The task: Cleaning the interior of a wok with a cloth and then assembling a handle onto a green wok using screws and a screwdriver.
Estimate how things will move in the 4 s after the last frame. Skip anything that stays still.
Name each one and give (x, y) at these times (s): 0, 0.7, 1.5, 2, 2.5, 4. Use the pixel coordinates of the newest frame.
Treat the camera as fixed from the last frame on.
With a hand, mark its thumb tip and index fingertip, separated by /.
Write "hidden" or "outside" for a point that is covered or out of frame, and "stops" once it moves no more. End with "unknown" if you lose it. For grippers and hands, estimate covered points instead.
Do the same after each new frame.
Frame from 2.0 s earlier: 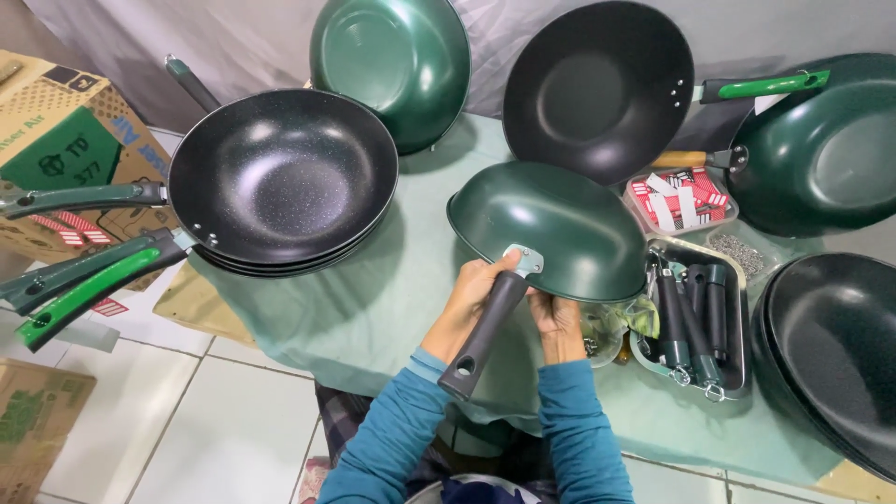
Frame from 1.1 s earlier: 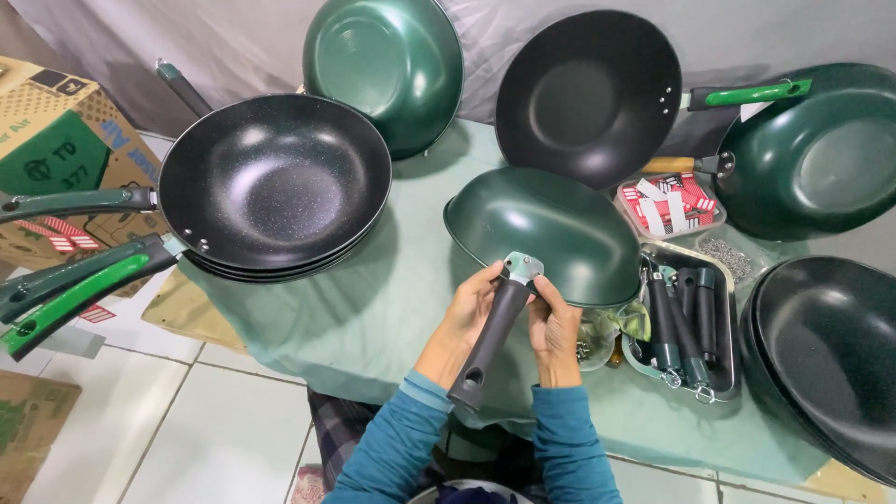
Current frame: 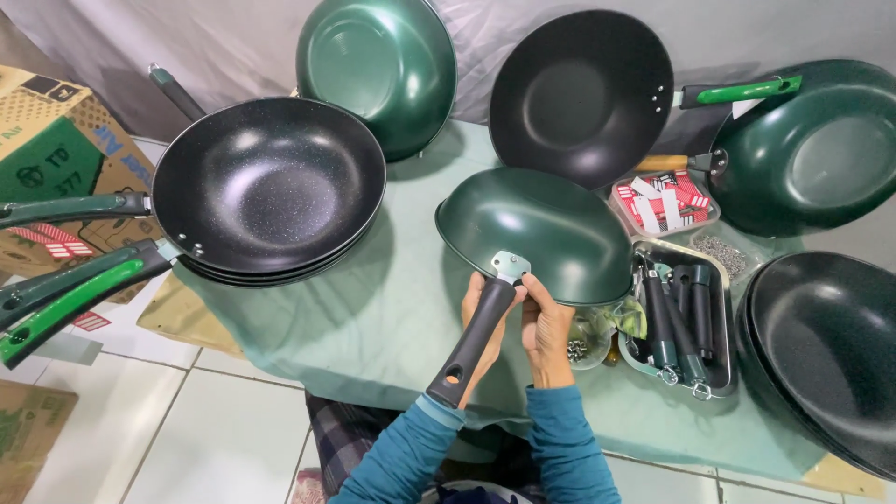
black wok handle with metal bracket: (476, 333) (472, 321) (471, 320) (465, 315) (469, 317) (471, 319)
left hand: (525, 290)/(500, 274) (526, 288)/(461, 242) (519, 285)/(499, 265) stops
right hand: (523, 285)/(541, 270) (532, 280)/(542, 273) (537, 305)/(542, 282) (523, 283)/(533, 255) (535, 263)/(536, 243) (537, 263)/(536, 247)

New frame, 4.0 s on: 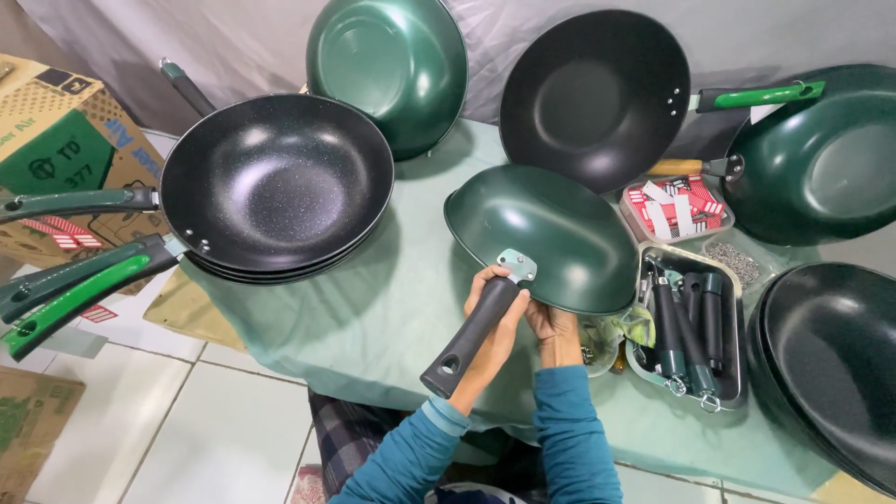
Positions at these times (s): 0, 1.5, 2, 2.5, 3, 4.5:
black wok handle with metal bracket: (476, 326) (465, 313) (460, 312) (460, 313) (487, 315) (493, 309)
left hand: (525, 291)/(506, 274) (523, 287)/(495, 261) (522, 286)/(473, 256) (522, 282)/(502, 263) (533, 279)/(500, 250) (543, 274)/(510, 245)
right hand: (545, 268)/(544, 251) (594, 338)/(581, 325) (569, 333)/(564, 331) (570, 337)/(568, 333) (569, 293)/(571, 284) (548, 268)/(552, 262)

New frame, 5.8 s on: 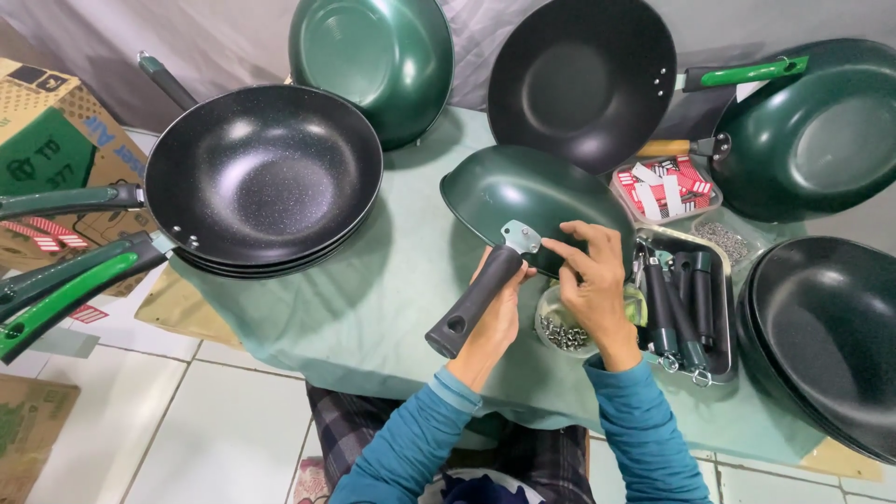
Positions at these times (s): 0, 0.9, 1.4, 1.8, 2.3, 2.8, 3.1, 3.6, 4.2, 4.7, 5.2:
black wok handle with metal bracket: (480, 293) (479, 293) (479, 293) (477, 294) (475, 291) (472, 293) (483, 298) (481, 312) stops
left hand: (527, 260)/(498, 233) (525, 260)/(497, 234) (526, 258)/(497, 230) (523, 260)/(496, 235) (521, 259)/(493, 234) (518, 263)/(494, 239) (499, 252)/(505, 248) (502, 240)/(497, 247) (509, 243)/(500, 242) stops
right hand: (575, 255)/(545, 242) (570, 256)/(539, 251) (570, 256)/(539, 251) (574, 256)/(543, 256) (570, 327)/(562, 331) (557, 315)/(556, 317) (552, 315)/(551, 313) (551, 300)/(552, 294) (541, 242)/(538, 235) (538, 238)/(534, 230) (564, 274)/(558, 266)

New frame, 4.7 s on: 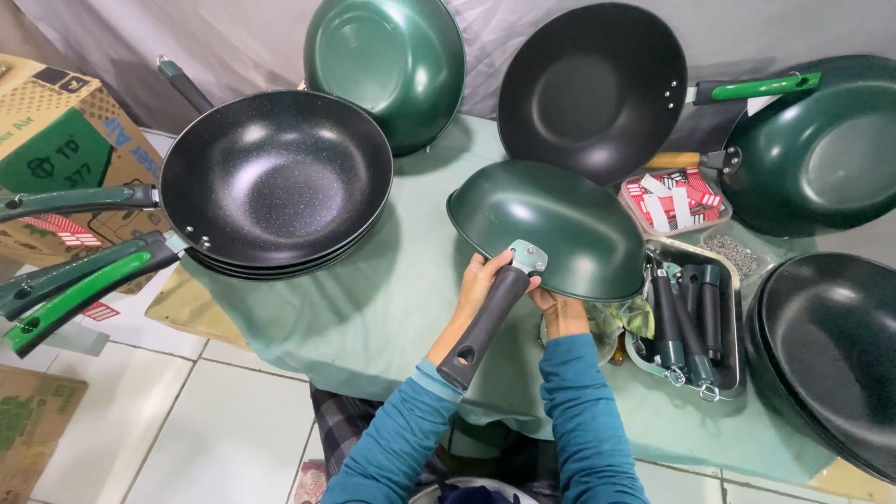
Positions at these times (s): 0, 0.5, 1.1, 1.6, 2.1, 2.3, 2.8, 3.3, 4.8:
left hand: (522, 251)/(510, 254) (521, 251)/(510, 252) (512, 257)/(495, 275) (514, 254)/(502, 278) (516, 258)/(509, 280) (515, 257)/(511, 277) (514, 258)/(515, 273) (514, 257)/(513, 274) (509, 264)/(516, 265)
right hand: (547, 248)/(544, 241) (573, 286)/(567, 277) (547, 248)/(541, 241) (560, 290)/(563, 282) (558, 327)/(554, 323) (555, 328)/(556, 326) (555, 336)/(555, 331) (592, 318)/(601, 312) (518, 259)/(519, 265)

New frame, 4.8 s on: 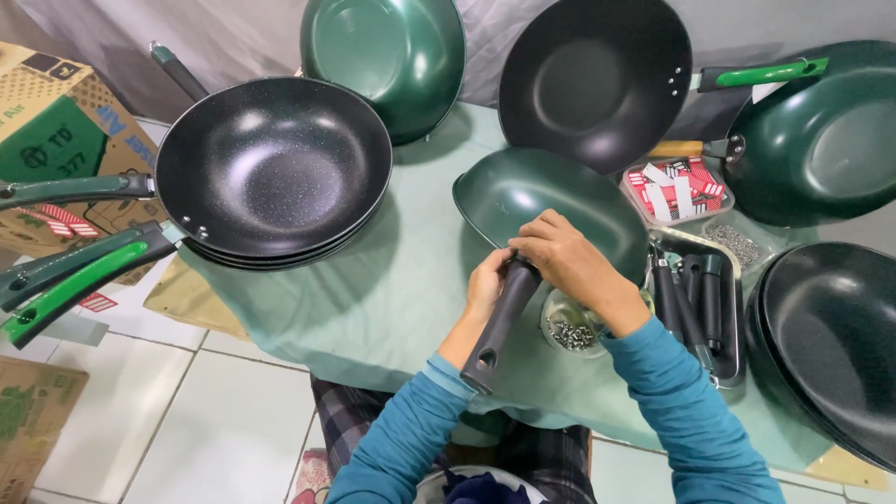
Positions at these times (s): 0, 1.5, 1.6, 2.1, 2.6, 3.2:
right hand: (520, 246)/(521, 252) (526, 257)/(541, 247) (526, 256)/(540, 247) (529, 252)/(544, 247) (558, 240)/(549, 253) (557, 243)/(546, 256)

